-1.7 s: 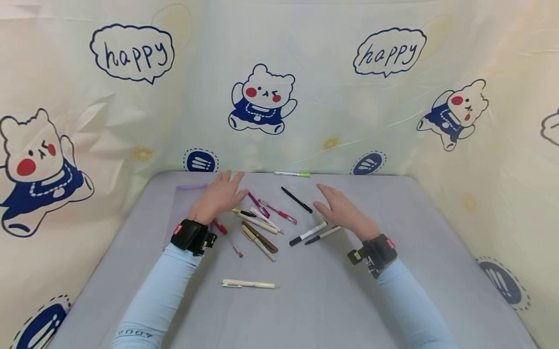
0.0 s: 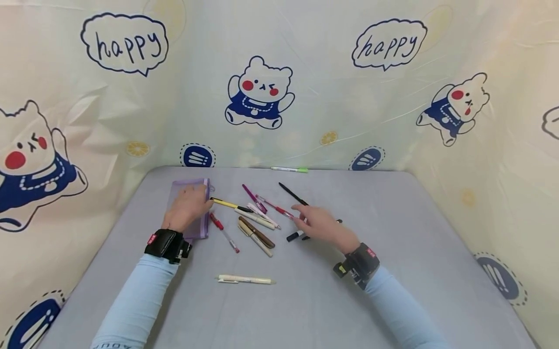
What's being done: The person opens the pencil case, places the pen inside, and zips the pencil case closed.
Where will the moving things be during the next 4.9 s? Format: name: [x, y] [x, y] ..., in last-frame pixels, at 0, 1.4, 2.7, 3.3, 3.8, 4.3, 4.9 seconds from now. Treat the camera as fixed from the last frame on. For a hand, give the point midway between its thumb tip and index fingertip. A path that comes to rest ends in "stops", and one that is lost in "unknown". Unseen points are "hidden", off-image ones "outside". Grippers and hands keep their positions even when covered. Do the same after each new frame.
cream white click pen: [245, 279] [245, 279] [242, 278] [243, 278] [245, 269] [238, 243] [226, 222]
left hand: [199, 200] [193, 210] [186, 212] [183, 207] stops
right hand: [283, 216] [256, 263] [239, 283] [239, 283] [238, 274] [233, 248] [217, 227]

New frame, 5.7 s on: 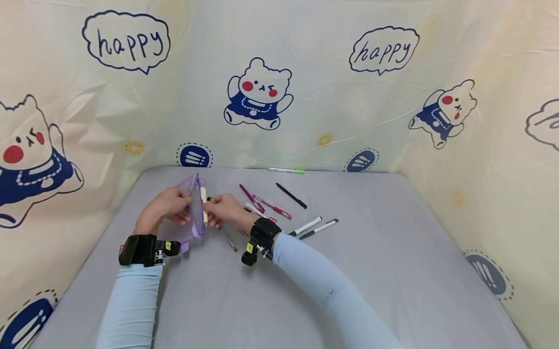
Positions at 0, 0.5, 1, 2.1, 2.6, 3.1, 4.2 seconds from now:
red-capped clear pen: [226, 236] [226, 236] [226, 236] [226, 236] [226, 236] [225, 229] [221, 222]
right hand: [196, 211] [192, 209] [192, 208] [205, 209] [205, 222] [205, 225] [206, 212]

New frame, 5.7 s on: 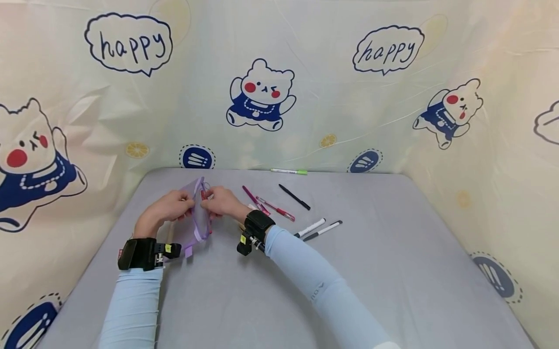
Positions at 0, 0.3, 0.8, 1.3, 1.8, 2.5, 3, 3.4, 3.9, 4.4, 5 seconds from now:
right hand: [195, 202] [193, 201] [196, 199] [199, 202] [206, 201] [214, 203] [220, 206] [220, 208] [220, 206] [223, 202] [220, 198]

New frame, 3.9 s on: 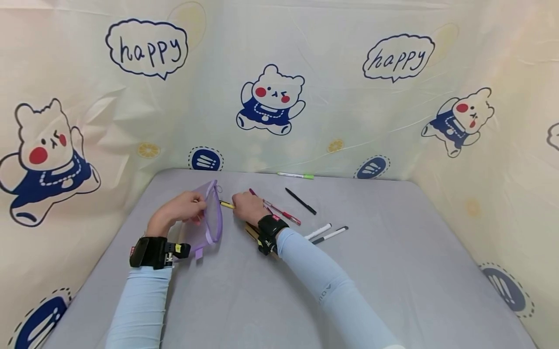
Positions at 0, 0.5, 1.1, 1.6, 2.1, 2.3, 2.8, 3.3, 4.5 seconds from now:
yellow and black pen: [233, 207] [236, 200] [236, 200] [229, 203] [219, 207] [216, 208] hidden hidden hidden
right hand: [227, 208] [231, 204] [228, 200] [220, 202] [210, 207] [207, 208] [209, 201] [216, 206] [238, 221]

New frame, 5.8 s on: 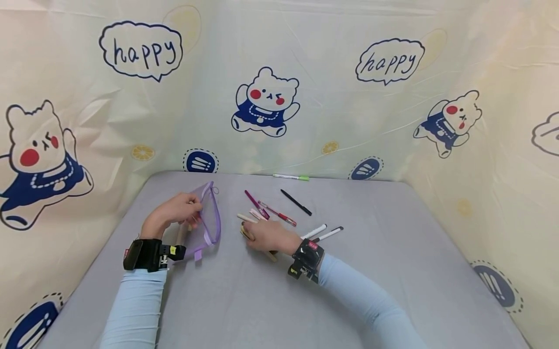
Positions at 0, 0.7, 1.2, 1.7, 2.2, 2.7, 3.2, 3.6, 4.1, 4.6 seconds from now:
beige pen: [258, 243] [255, 242] [254, 243] [251, 243] [241, 234] [233, 224] [221, 217] [214, 212] [212, 208] hidden
right hand: [239, 242] [241, 241] [244, 244] [241, 239] [235, 228] [228, 218] [216, 213] [209, 209] [204, 209] [204, 206]

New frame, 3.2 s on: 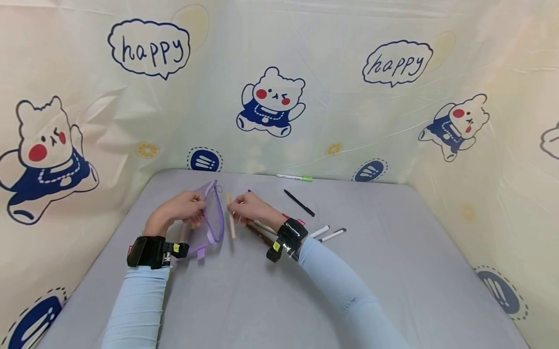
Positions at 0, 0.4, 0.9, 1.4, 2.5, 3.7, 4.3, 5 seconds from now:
beige pen: [231, 216] [222, 212] [217, 210] hidden hidden hidden hidden hidden
right hand: [220, 212] [213, 208] [208, 207] [208, 204] [229, 220] [250, 236] [251, 239] [243, 230]

